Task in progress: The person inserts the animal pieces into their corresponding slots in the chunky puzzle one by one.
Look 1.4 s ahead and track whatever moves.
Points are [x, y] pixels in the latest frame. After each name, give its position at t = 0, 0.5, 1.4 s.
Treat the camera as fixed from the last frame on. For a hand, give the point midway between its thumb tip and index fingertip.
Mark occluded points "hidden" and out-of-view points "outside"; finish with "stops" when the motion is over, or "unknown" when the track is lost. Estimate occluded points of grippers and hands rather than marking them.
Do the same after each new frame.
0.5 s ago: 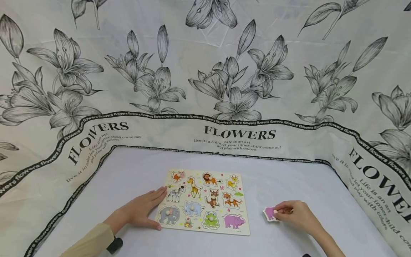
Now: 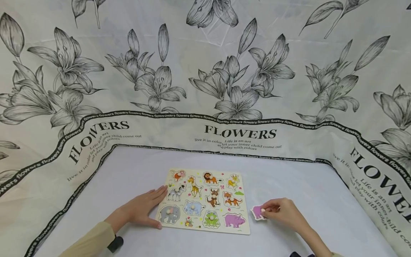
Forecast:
purple hippo puzzle piece: [259, 213] [246, 213] [232, 218]
right hand: [267, 211] [254, 210] [241, 216]

